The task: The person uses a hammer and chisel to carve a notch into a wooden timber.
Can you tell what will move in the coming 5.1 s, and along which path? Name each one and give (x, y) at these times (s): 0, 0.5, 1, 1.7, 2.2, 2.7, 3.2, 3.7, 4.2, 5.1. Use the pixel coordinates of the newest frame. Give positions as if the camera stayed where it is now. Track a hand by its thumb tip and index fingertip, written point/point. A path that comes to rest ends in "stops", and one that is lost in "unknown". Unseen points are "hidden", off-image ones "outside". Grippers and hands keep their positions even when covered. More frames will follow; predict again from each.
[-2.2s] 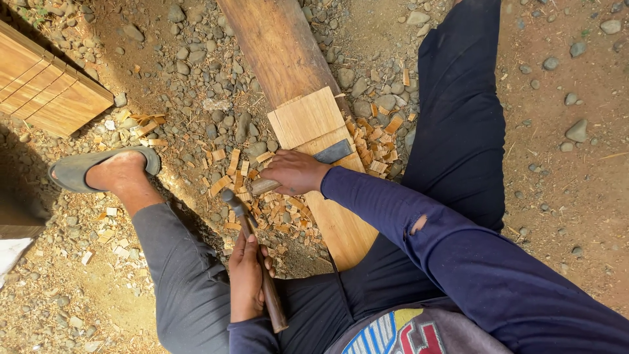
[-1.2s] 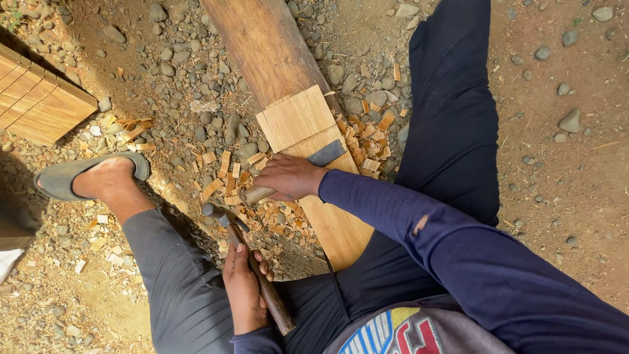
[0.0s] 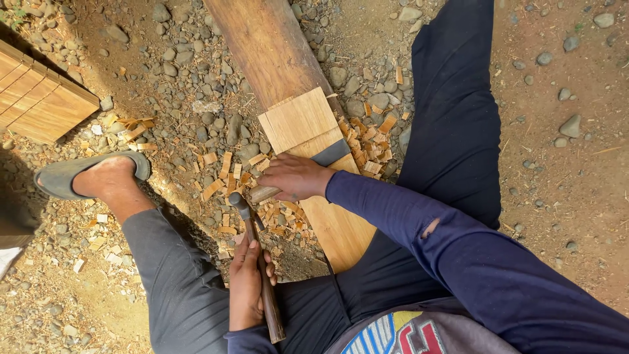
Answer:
claw hammer with dark wooden handle: (258, 258) (254, 257) (262, 227) (250, 188) (241, 172) stops
wide chisel with wooden handle: (300, 171) (321, 74) (309, 88) (313, 88) (315, 89) (311, 92) (309, 84) (311, 87) (309, 79) (314, 86)
left hand: (254, 244)/(253, 228) (243, 241)/(241, 227) (254, 208)/(250, 196) (237, 167)/(211, 161) (316, 22)/(302, 23) (292, 38)/(285, 26) (294, 16)/(299, 19) (290, 25)/(294, 28) (290, 26)/(295, 28) (294, 35)/(300, 34)
right hand: (277, 200)/(261, 184) (307, 60)/(309, 37) (292, 79)/(297, 52) (295, 78)/(300, 57) (299, 78)/(302, 40) (296, 90)/(311, 48) (290, 80)/(296, 48) (294, 88)/(300, 50) (289, 83)/(302, 36) (299, 98)/(310, 51)

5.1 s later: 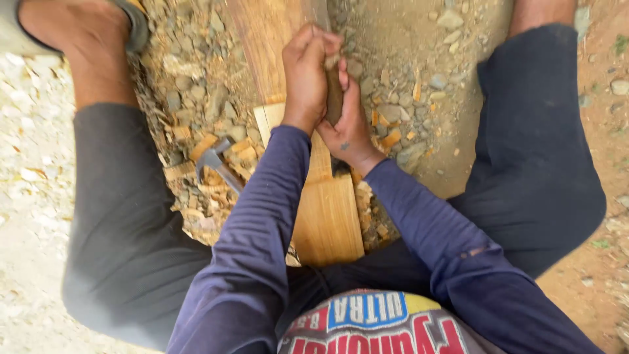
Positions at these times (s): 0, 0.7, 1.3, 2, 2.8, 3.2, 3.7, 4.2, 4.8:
wide chisel with wooden handle: (336, 110) (339, 110) (340, 109) (337, 113) (318, 112) (319, 118) (319, 121) (321, 122) (327, 121)
left hand: (329, 41)/(336, 44) (328, 35)/(340, 37) (328, 38)/(336, 43) (325, 40)/(340, 43) (298, 35)/(309, 37) (302, 54)/(315, 56) (303, 51)/(313, 55) (295, 51)/(304, 56) (314, 45)/(326, 51)
right hand: (313, 115)/(342, 64) (310, 110)/(336, 52) (315, 110)/(344, 57) (313, 111)/(337, 58) (295, 110)/(319, 59) (294, 115)/(320, 61) (296, 118)/(318, 68) (302, 125)/(312, 66) (303, 118)/(320, 76)

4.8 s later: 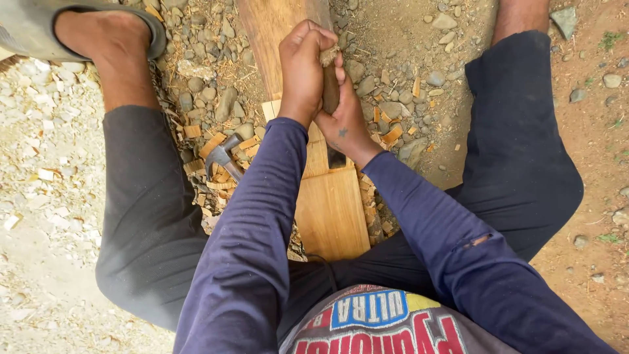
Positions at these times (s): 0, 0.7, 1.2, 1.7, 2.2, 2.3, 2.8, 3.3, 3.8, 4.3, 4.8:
wide chisel with wooden handle: (332, 106) (345, 102) (344, 102) (309, 102) (310, 105) (310, 105) (308, 110) (304, 109) (305, 112) (315, 106) (310, 110)
left hand: (319, 35)/(330, 39) (334, 28)/(341, 33) (334, 28)/(344, 31) (291, 25)/(301, 34) (295, 34)/(306, 37) (293, 34)/(305, 36) (289, 32)/(298, 38) (286, 38)/(296, 43) (283, 47)/(293, 51) (301, 35)/(308, 43) (290, 41)/(300, 44)
right hand: (309, 105)/(324, 65) (321, 97)/(343, 54) (324, 102)/(352, 52) (286, 98)/(310, 50) (289, 101)/(310, 57) (289, 101)/(307, 58) (289, 107)/(310, 63) (281, 108)/(302, 60) (284, 109)/(298, 69) (289, 101)/(306, 62) (288, 108)/(309, 63)

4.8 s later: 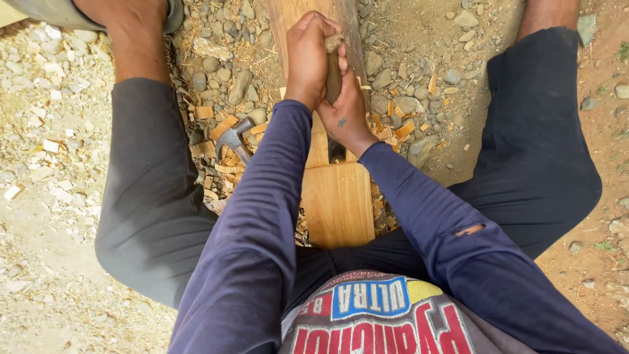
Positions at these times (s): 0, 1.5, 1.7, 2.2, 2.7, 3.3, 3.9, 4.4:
wide chisel with wooden handle: (333, 97) (317, 92) (319, 95) (320, 98) (321, 93) (321, 95) (334, 94) (331, 97)
left hand: (320, 25)/(331, 28) (303, 15)/(313, 19) (302, 19)/(314, 26) (302, 33)/(312, 40) (305, 23)/(319, 26) (301, 29)/(312, 34) (322, 19)/(333, 28) (316, 24)/(328, 30)
right hand: (311, 94)/(337, 48) (294, 85)/(318, 38) (296, 89)/(322, 44) (300, 94)/(315, 61) (301, 88)/(320, 46) (303, 91)/(326, 47) (309, 87)/(332, 46) (311, 95)/(327, 56)

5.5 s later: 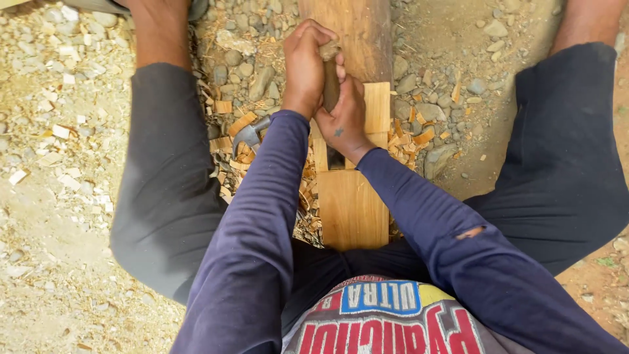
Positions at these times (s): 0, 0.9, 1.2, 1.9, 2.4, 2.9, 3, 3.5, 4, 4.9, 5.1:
wide chisel with wooden handle: (332, 105) (343, 102) (327, 115) (324, 103) (323, 103) (323, 107) (322, 98) (315, 106) stops
left hand: (319, 34)/(331, 37) (337, 31)/(347, 36) (297, 36)/(311, 41) (308, 30)/(320, 35) (309, 33)/(323, 37) (298, 23)/(312, 29) (297, 15)/(310, 22) (294, 37)/(306, 44) (294, 33)/(307, 37) (300, 35)/(314, 38) (295, 39)/(306, 43)
right hand: (316, 100)/(338, 62) (326, 96)/(350, 64) (308, 112)/(327, 75) (301, 101)/(312, 67) (304, 99)/(326, 54) (306, 100)/(311, 67) (303, 96)/(303, 70) (295, 101)/(307, 64) (295, 104)/(302, 73) (296, 100)/(307, 71) (296, 102)/(316, 63)

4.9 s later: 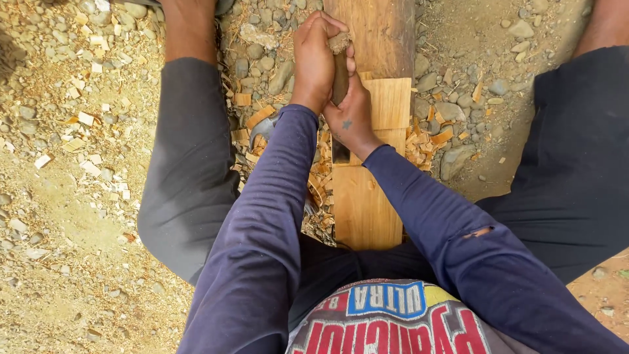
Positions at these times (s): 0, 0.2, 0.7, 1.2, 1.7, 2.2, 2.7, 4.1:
wide chisel with wooden handle: (340, 97) (336, 99) (351, 89) (348, 96) (364, 93) (361, 96) (353, 100) (374, 90)
left hand: (325, 24)/(339, 28) (320, 29)/(331, 33) (340, 8)/(350, 18) (330, 23)/(345, 29) (353, 19)/(367, 30) (349, 19)/(362, 26) (336, 22)/(350, 31) (367, 8)/(377, 19)
right hand: (318, 91)/(330, 61) (318, 92)/(340, 54) (328, 84)/(336, 51) (328, 96)/(336, 66) (343, 93)/(353, 58) (338, 91)/(349, 64) (331, 95)/(344, 57) (352, 89)/(358, 64)

